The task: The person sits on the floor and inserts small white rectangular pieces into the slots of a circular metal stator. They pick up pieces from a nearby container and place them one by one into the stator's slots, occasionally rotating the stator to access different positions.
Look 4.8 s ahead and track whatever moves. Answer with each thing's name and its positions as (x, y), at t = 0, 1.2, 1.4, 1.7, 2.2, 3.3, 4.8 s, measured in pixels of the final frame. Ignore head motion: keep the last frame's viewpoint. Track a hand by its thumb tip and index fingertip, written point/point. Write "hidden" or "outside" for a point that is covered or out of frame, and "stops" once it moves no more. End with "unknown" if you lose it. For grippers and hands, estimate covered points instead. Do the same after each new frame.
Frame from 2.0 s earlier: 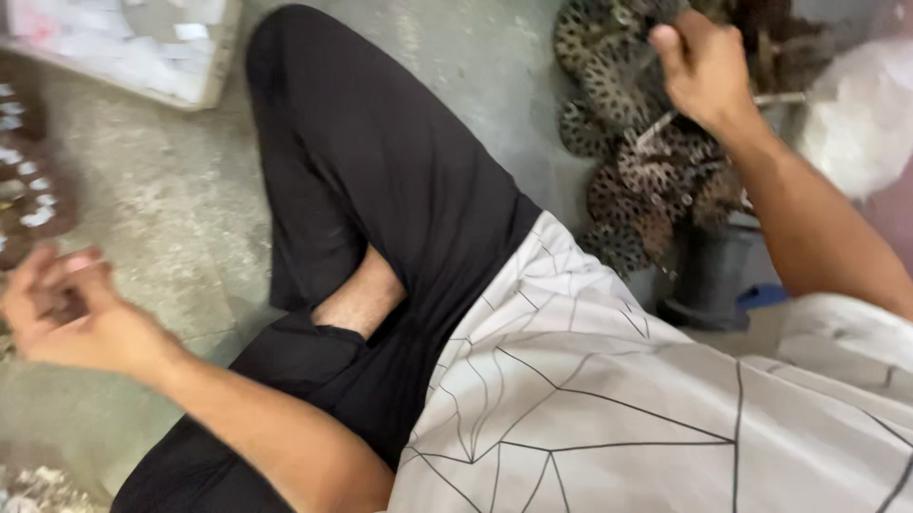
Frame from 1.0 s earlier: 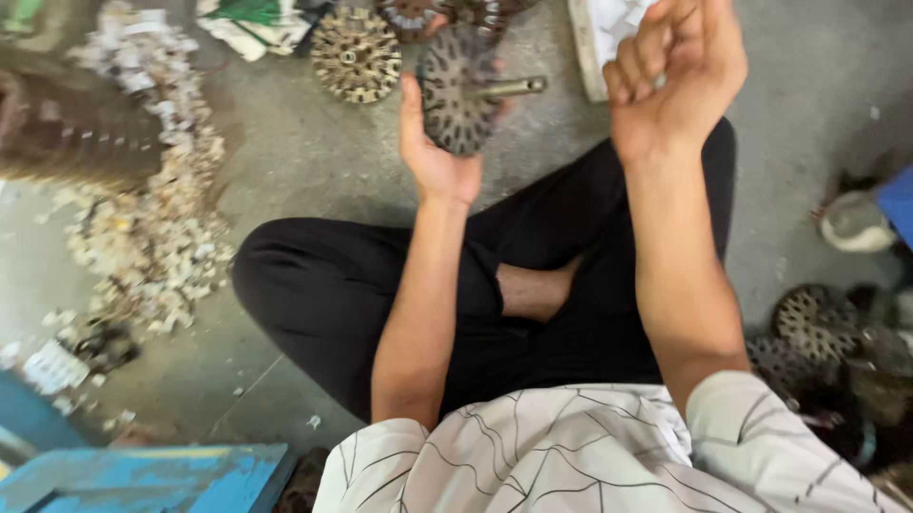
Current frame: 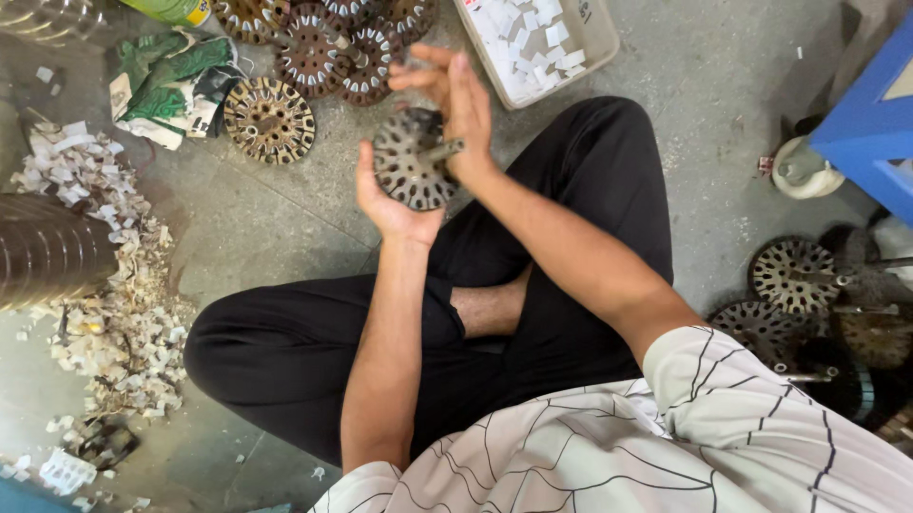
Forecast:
dark slotted metal stator with shaft: (417, 158) (418, 192) (404, 177) (332, 157) (389, 148) (372, 148) (393, 134)
left hand: (360, 145)/(396, 110) (388, 152)/(412, 131) (351, 151)/(386, 130) (277, 167)/(303, 119) (383, 161)/(321, 118) (347, 152)/(365, 136) (396, 146)/(395, 143)
right hand: (461, 64)/(414, 50) (391, 109)/(369, 56) (374, 99)/(367, 35) (372, 155)/(371, 91) (403, 139)/(378, 92) (398, 145)/(376, 114) (399, 145)/(411, 141)

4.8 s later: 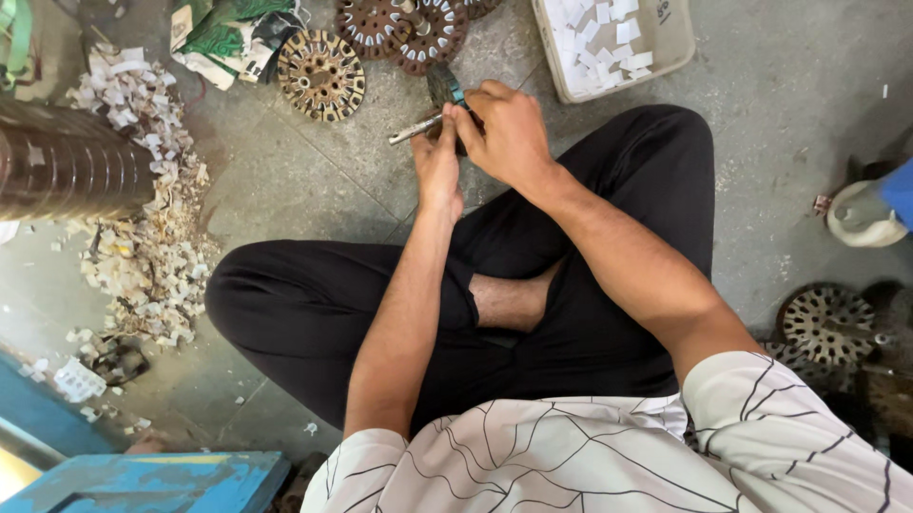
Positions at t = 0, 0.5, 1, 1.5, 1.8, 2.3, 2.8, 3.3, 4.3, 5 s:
dark slotted metal stator with shaft: (448, 100) (442, 112) (424, 122) (433, 135) (436, 134) (436, 135) (443, 133) (444, 134) (456, 112) (456, 112)
plastic tub of white pieces: (613, 38) (613, 38) (613, 38) (600, 28) (599, 21) (587, 28) (594, 41) stops
bunch of small white pieces: hidden hidden hidden hidden hidden hidden (570, 55) (591, 30) (493, 164) hidden
left hand: (448, 113)/(446, 111) (426, 133)/(426, 137) (429, 134)/(407, 125) (429, 144)/(406, 129) (431, 143)/(407, 129) (432, 145)/(407, 128) (432, 144)/(411, 131) (429, 143)/(412, 120) (478, 158)/(475, 147) (429, 123)/(430, 112)
right hand: (455, 110)/(466, 108) (452, 127)/(459, 121) (440, 166)/(441, 153) (578, 77)/(594, 13) (571, 89)/(572, 35) (556, 83)/(551, 47) (566, 45)/(562, 21) outside/(591, 9) (483, 96)/(459, 149) (450, 138)/(450, 126)

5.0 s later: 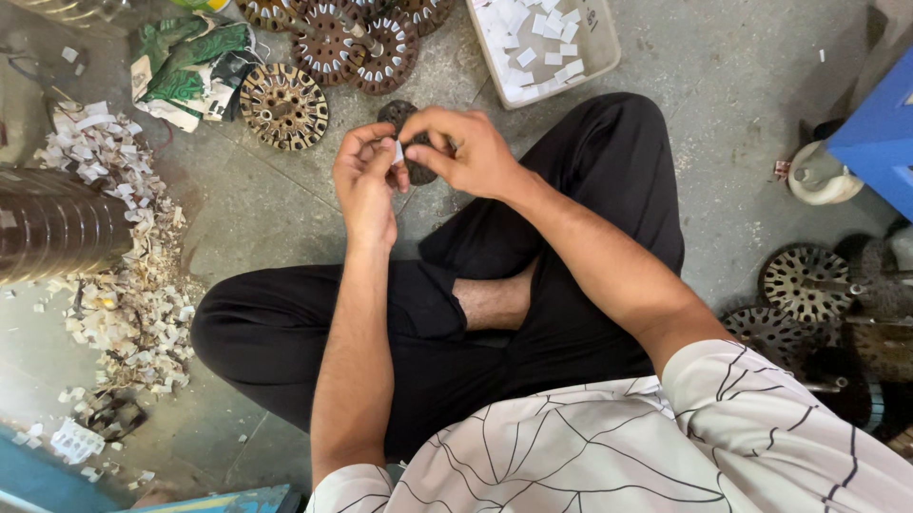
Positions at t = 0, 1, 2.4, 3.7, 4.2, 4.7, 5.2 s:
dark slotted metal stator with shaft: (407, 140) (407, 140) (405, 148) (425, 147) (427, 148) (437, 158) (437, 158)
small white rectangular piece: (397, 151) (417, 143) (409, 137) (420, 146) (419, 147) hidden hidden
left hand: (391, 141)/(391, 130) (412, 151)/(410, 148) (390, 136)/(388, 135) (405, 161)/(403, 136) (411, 159)/(403, 136) (424, 155)/(419, 130) (436, 151)/(428, 145)
right hand: (413, 154)/(411, 142) (422, 148)/(426, 144) (418, 144)/(413, 126) (427, 150)/(425, 140) (426, 149)/(422, 140) (430, 103)/(418, 116) (439, 98)/(407, 124)

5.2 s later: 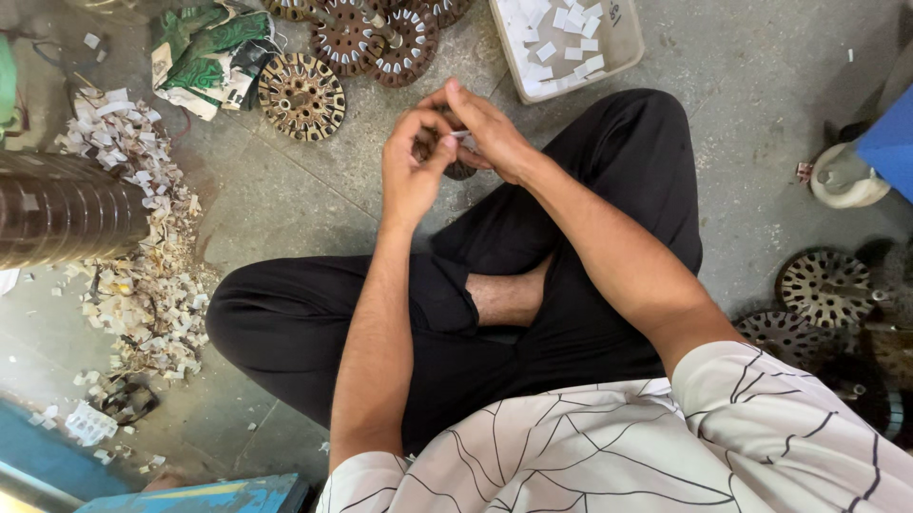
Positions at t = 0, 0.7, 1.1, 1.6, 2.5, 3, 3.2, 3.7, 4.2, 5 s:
dark slotted metal stator with shaft: (454, 148) (454, 148) (454, 148) (454, 148) (436, 130) (434, 132) (445, 134) (443, 134) (450, 143) (450, 143)
small white rectangular piece: (456, 135) (434, 118) (435, 118) (434, 132) (433, 128) (439, 131) (441, 133) (438, 136) hidden hidden
left hand: (452, 138)/(443, 132) (427, 121)/(427, 113) (432, 121)/(430, 118) (427, 134)/(423, 134) (420, 136)/(424, 126) (421, 140)/(418, 126) (418, 142)/(419, 126) (425, 147)/(420, 125) (460, 142)/(460, 128) (410, 113)/(419, 103)
right hand: (457, 83)/(423, 111) (442, 115)/(444, 108) (442, 119)/(445, 112) (438, 129)/(435, 119) (442, 126)/(438, 117) (441, 139)/(435, 121) (451, 137)/(448, 120) (444, 137)/(441, 127) (462, 81)/(432, 103) (441, 118)/(439, 122)

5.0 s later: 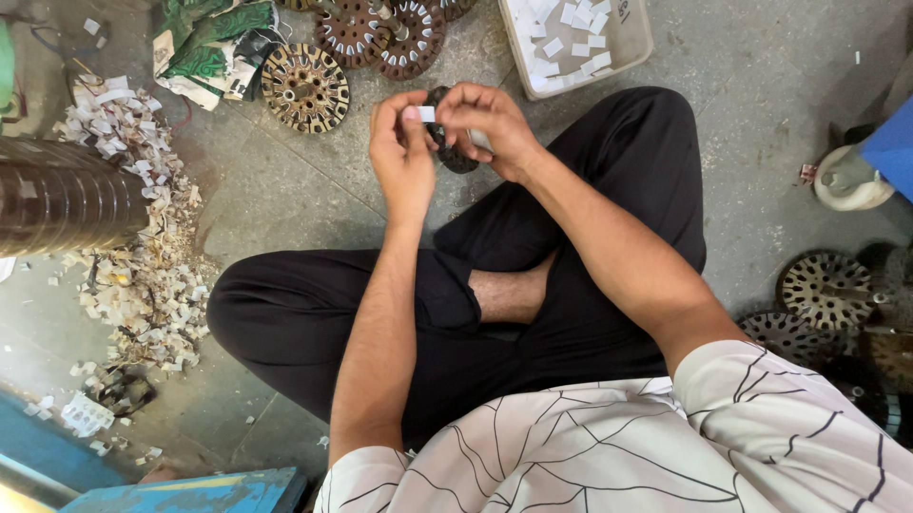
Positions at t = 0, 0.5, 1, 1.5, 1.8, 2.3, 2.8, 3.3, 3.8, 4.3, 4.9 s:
bunch of small white pieces: (478, 137) (481, 107) (478, 106) (472, 113) (472, 108) (464, 114) (473, 114) (465, 119) (467, 124) (488, 134) hidden
small white rectangular piece: (425, 114) (441, 108) (444, 116) (437, 119) (445, 113) (444, 122) (443, 121) (444, 127) hidden hidden hidden
left hand: (416, 107)/(425, 97) (437, 112)/(434, 109) (436, 120)/(437, 117) (437, 125)/(432, 121) (423, 120)/(415, 103) (426, 126)/(424, 113) (428, 126)/(426, 111) (422, 124)/(425, 114) (428, 139)/(422, 116) (458, 123)/(455, 110) (451, 128)/(453, 113)
right hand: (447, 114)/(445, 117) (450, 105)/(450, 100) (449, 113)/(451, 112) (445, 122)/(443, 110) (451, 116)/(450, 101) (453, 120)/(447, 113) (453, 121)/(455, 113) (447, 126)/(448, 119) (451, 134)/(453, 130) (479, 69)/(447, 116) (467, 84)/(446, 88)

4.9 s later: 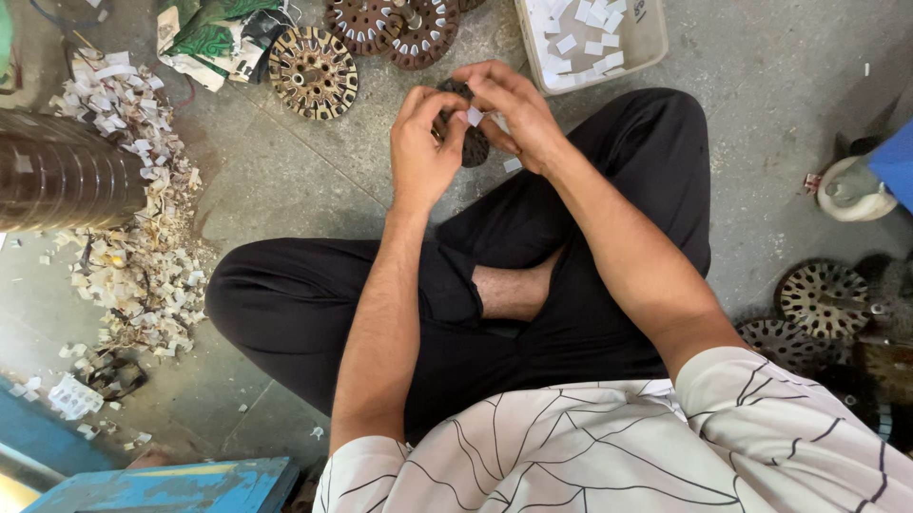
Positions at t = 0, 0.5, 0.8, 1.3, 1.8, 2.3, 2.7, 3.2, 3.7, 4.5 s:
dark slotted metal stator with shaft: (464, 128) (464, 128) (464, 128) (464, 128) (464, 128) (455, 119) (452, 113) (452, 118) (457, 120) (461, 122)
small white rectangular piece: (474, 115) (453, 95) (457, 101) (456, 99) (453, 115) (460, 96) (452, 105) (452, 110) (452, 115) hidden
left hand: (461, 117)/(464, 102) (451, 100)/(446, 94) (454, 107)/(449, 102) (451, 106)/(450, 99) (454, 113)/(446, 114) (449, 116)/(443, 108) (432, 112)/(441, 113) (438, 122)/(434, 104) (430, 127)/(433, 105) (428, 128)/(428, 98)
right hand: (480, 72)/(457, 77) (468, 98)/(466, 87) (462, 98)/(464, 93) (463, 102)/(465, 96) (459, 116)/(458, 105) (471, 101)/(469, 84) (462, 108)/(459, 97) (458, 119)/(456, 109) (456, 115)/(456, 104) (513, 156)/(517, 137)

